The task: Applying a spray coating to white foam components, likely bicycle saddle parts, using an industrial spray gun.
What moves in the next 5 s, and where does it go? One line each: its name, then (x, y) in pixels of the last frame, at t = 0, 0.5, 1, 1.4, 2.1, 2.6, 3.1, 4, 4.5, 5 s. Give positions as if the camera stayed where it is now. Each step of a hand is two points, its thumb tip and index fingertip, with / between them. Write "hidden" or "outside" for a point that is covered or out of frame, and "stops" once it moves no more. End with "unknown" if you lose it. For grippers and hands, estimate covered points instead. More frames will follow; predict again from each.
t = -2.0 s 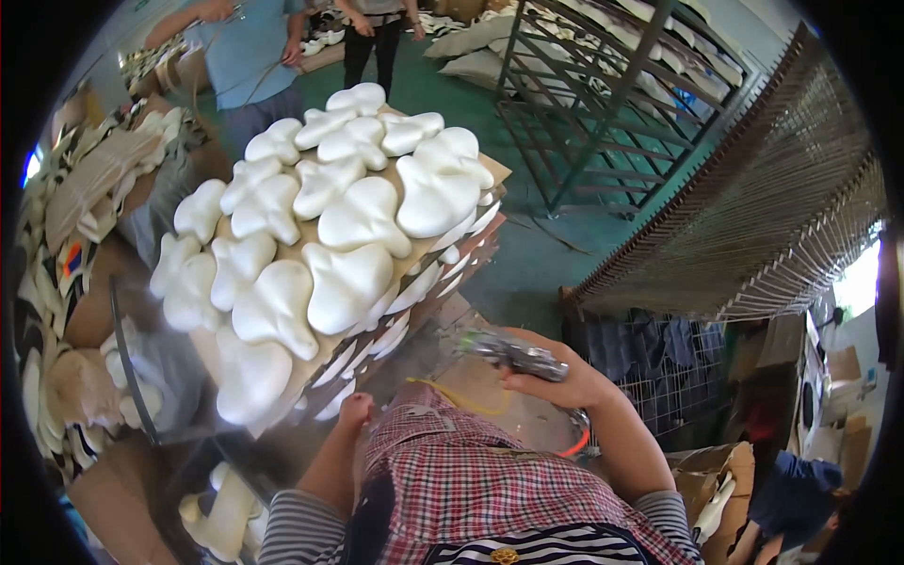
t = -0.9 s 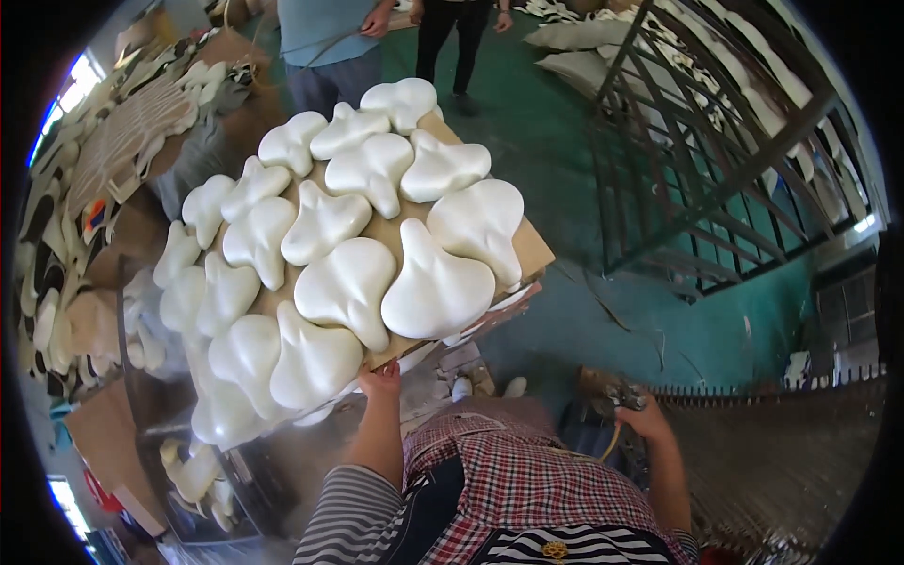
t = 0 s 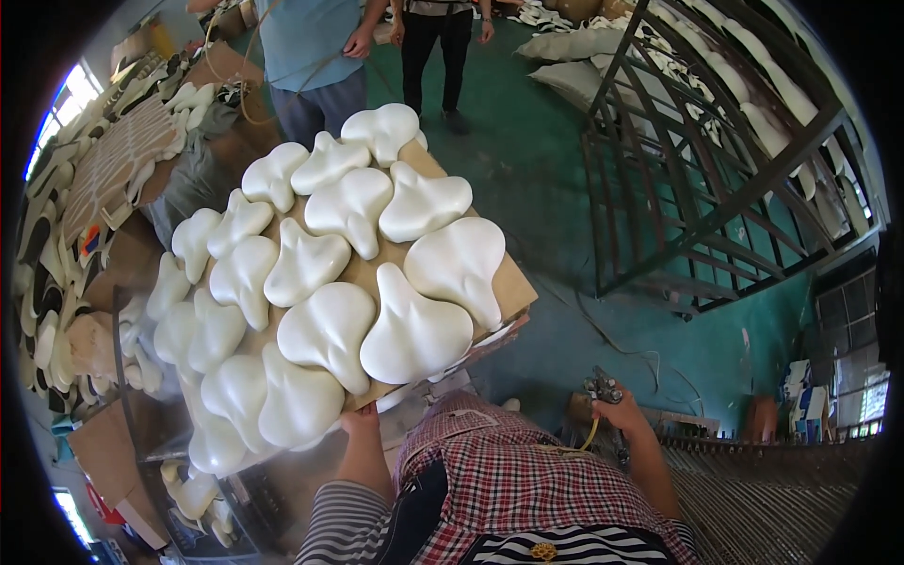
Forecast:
metal spray gun with hoses: (605, 388) (595, 380) (593, 379) (595, 383) (585, 381) (600, 370) (603, 400) (636, 385) (616, 352) (585, 281)
cardboard sheet of white foam saddles: (322, 282) (307, 289) (294, 294) (288, 299) (345, 259) (424, 188) (589, 125) (651, 129) (582, 100) (582, 100)
left hand: (336, 401)/(348, 391) (335, 403)/(349, 394) (333, 403)/(349, 393) (331, 401)/(349, 392) (317, 388)/(324, 376) (364, 349)/(378, 337) (515, 228)/(529, 223) (631, 215)/(627, 215) (381, 398)/(380, 394) (364, 435)/(365, 433)
right hand: (595, 403)/(596, 386) (587, 395)/(587, 375) (586, 394)/(588, 374) (588, 397)/(589, 382) (579, 395)/(581, 369) (595, 384)/(597, 361) (595, 407)/(603, 391) (625, 392)/(631, 374) (602, 373)/(604, 340) (566, 301)/(560, 257)

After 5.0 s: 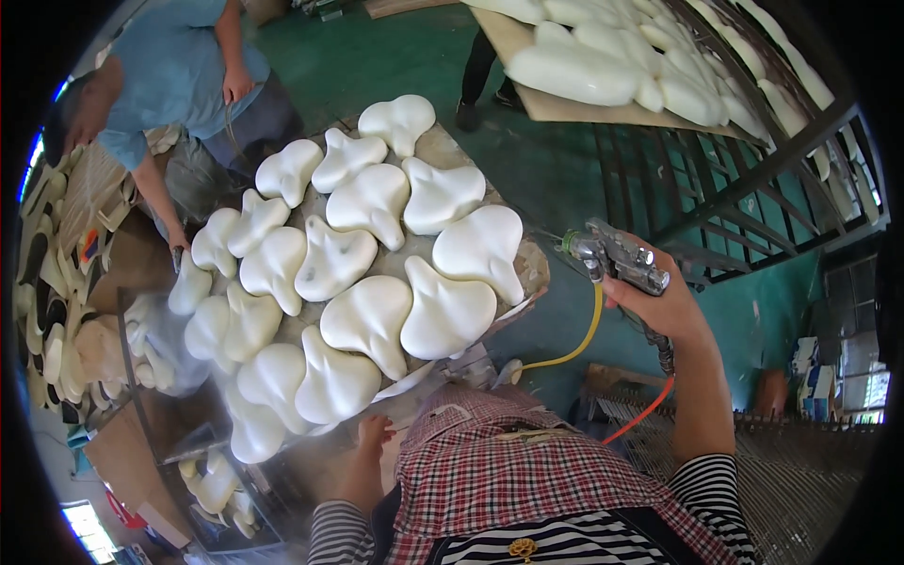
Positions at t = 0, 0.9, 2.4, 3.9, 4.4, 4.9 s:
metal spray gun with hoses: (621, 257) (646, 269) (688, 412) (467, 352) (508, 404) (583, 486)
left hand: (383, 416)/(384, 414) (384, 405)/(385, 405) (386, 459)/(386, 456) (326, 460)/(329, 459) (327, 460)/(328, 457) (346, 474)/(348, 470)
right hand: (603, 278)/(595, 231) (632, 300)/(628, 261) (666, 436)/(670, 392) (447, 377)/(443, 319) (492, 433)/(495, 373) (562, 506)/(569, 455)

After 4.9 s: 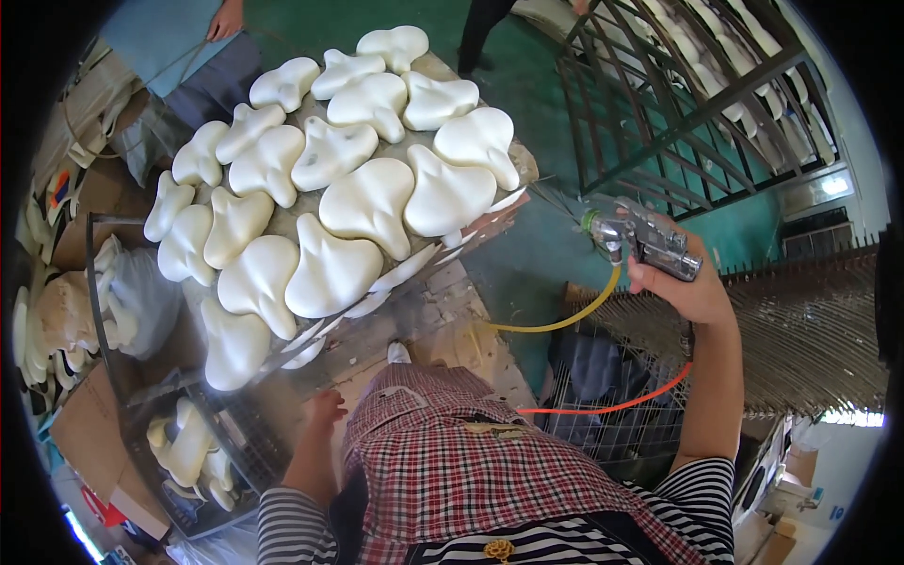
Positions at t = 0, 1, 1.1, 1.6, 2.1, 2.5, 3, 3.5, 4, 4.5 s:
metal spray gun with hoses: (650, 242) (671, 311) (657, 315) (495, 193) (425, 154) (435, 223) (538, 300) (589, 349) (577, 367) (537, 332)
left hand: (337, 394)/(338, 392) (323, 410)/(324, 407) (317, 412)/(320, 410) (294, 419)/(296, 416) (279, 413)/(284, 412) (278, 407)/(282, 404) (294, 424)/(298, 423) (311, 442)/(313, 439) (309, 444)/(312, 441) (293, 446)/(295, 443)
right hand: (637, 267)/(627, 218) (650, 338)/(649, 281) (640, 342)/(637, 283) (477, 235)/(471, 199) (406, 212)/(407, 161) (415, 258)/(418, 198) (520, 348)/(516, 278) (563, 375)/(559, 316) (558, 393)/(555, 332) (516, 370)/(511, 310)

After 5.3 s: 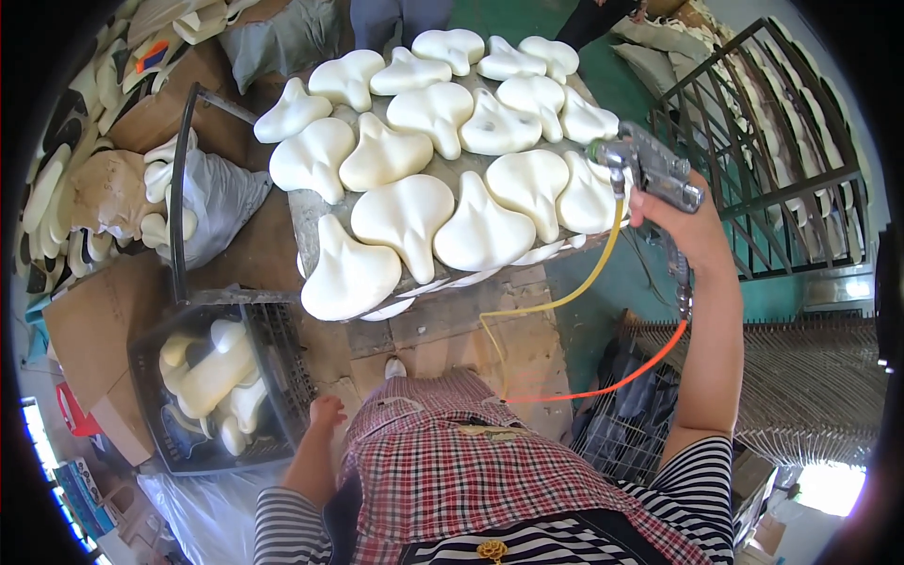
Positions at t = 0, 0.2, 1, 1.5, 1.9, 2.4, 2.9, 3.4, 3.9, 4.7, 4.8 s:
metal spray gun with hoses: (651, 167) (648, 165) (648, 328) (661, 400) (664, 425) (675, 413) (629, 411) (602, 434) (598, 456) (490, 485) (478, 507)
left hand: (336, 400)/(339, 399) (333, 392)/(337, 392) (330, 389)/(334, 389) (322, 389)/(325, 389) (332, 397)/(335, 396) (338, 420)/(341, 418) (330, 435)/(332, 432) (316, 445)/(320, 443) (311, 448)/(316, 447) (308, 459)/(312, 457) (307, 458)/(311, 455)
right hand: (637, 194)/(634, 177) (630, 191)/(628, 173) (639, 347)/(639, 295) (636, 422)/(649, 378) (639, 447)/(657, 397) (650, 438)/(660, 401) (600, 437)/(608, 389) (577, 454)/(583, 423) (570, 482)/(580, 444) (472, 513)/(474, 462) (466, 522)/(459, 480)

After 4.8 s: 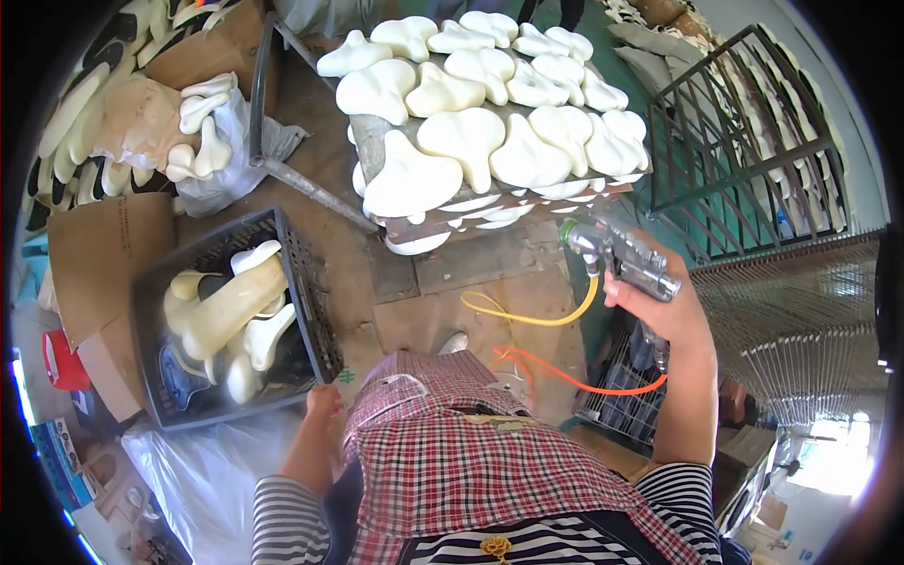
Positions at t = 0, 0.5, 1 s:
metal spray gun with hoses: (623, 254) (640, 284) (672, 264)
right hand: (612, 283)/(603, 231) (623, 317)/(621, 267) (648, 291)/(650, 254)

